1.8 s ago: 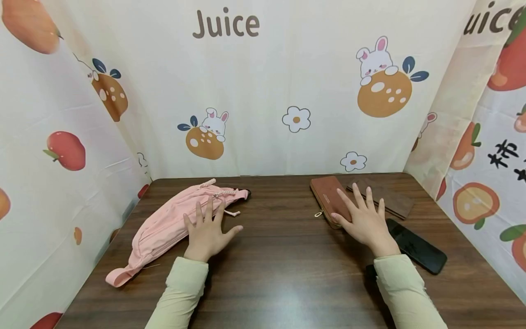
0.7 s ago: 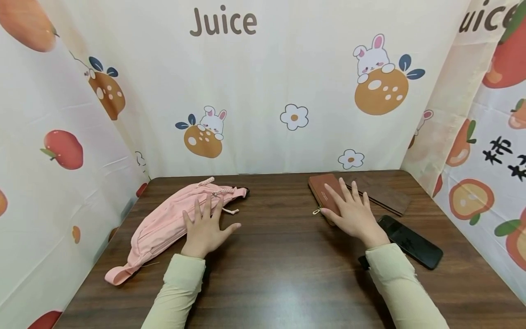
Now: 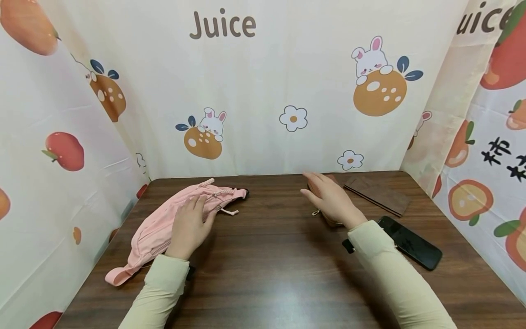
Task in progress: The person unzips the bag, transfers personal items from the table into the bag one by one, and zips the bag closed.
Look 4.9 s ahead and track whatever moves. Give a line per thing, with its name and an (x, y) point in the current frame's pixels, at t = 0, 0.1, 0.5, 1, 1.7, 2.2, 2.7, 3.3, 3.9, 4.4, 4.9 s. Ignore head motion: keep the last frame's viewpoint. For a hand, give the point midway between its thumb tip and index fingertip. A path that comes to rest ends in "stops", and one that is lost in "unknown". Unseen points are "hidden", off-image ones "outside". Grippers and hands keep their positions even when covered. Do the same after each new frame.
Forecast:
pink waist bag: (173, 218) (173, 218) (173, 218) (173, 218) (178, 217) (181, 217) (190, 215) (208, 214) (225, 215) (237, 215) (245, 218)
left hand: (209, 206) (203, 205) (180, 209) (153, 218) (151, 226) (153, 226) (164, 225) (180, 225) (194, 225) (205, 226) (215, 226)
right hand: (302, 182) (297, 180) (273, 180) (249, 186) (228, 202) (230, 204) (238, 207) (257, 208) (274, 212) (286, 217) (297, 220)

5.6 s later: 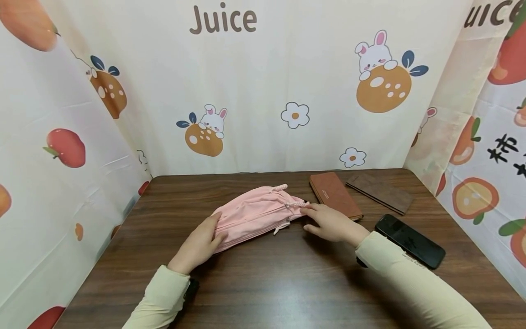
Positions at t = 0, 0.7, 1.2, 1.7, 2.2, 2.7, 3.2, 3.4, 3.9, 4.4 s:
left hand: (223, 223) (268, 224) (287, 230) (292, 233) (287, 239) (291, 239) (286, 231) (283, 231) (279, 225) (272, 229)

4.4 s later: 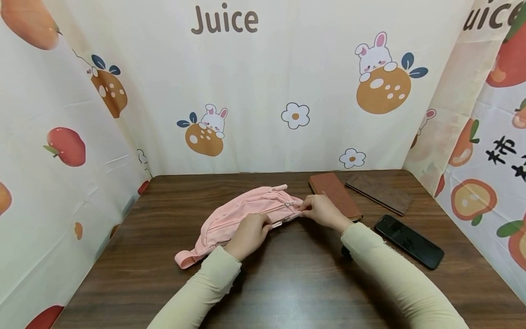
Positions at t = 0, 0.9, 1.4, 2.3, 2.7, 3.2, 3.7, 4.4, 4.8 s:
left hand: (272, 228) (254, 236) (246, 241) (220, 252) (207, 257) (197, 259) (198, 266) (203, 269) (218, 252)

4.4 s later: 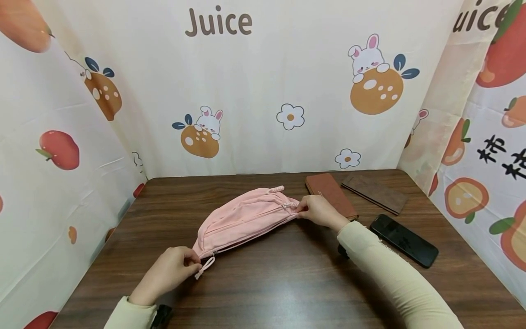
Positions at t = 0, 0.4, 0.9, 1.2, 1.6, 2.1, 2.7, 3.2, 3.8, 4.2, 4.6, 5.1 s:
left hand: (199, 271) (214, 254) (237, 237) (238, 238) (238, 240) (233, 237) (233, 235) stops
right hand: (297, 217) (296, 217) (297, 216) (297, 216) (297, 217) (296, 216) (296, 213) (318, 190) (337, 183) (338, 190) stops

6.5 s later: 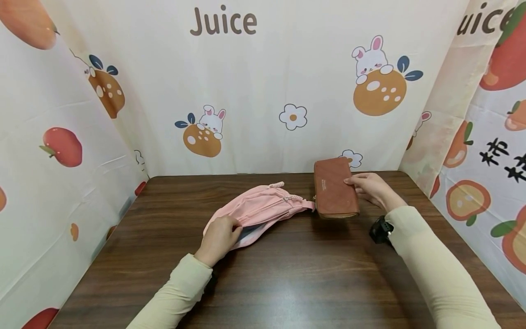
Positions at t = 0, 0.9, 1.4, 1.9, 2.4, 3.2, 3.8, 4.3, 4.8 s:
reddish-brown zippered wallet: (334, 186) (309, 206) (299, 229) (286, 247) (280, 256) (273, 256) (270, 249) (270, 235) (269, 226)
left hand: (240, 232) (240, 231) (240, 230) (241, 227) (241, 224) (243, 223) (244, 223) (246, 224) (249, 224)
right hand: (346, 180) (323, 202) (310, 222) (297, 237) (288, 247) (280, 246) (277, 240) (280, 229) (280, 220)

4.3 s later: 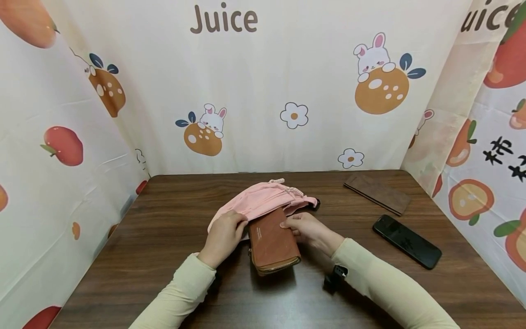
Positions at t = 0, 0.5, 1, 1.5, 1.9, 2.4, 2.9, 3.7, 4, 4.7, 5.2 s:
reddish-brown zippered wallet: (271, 234) (270, 225) (269, 228) (270, 230) (270, 228) (269, 224) stops
right hand: (281, 228) (281, 220) (279, 221) (282, 230) (282, 228) (281, 222) (280, 219) (281, 213) stops

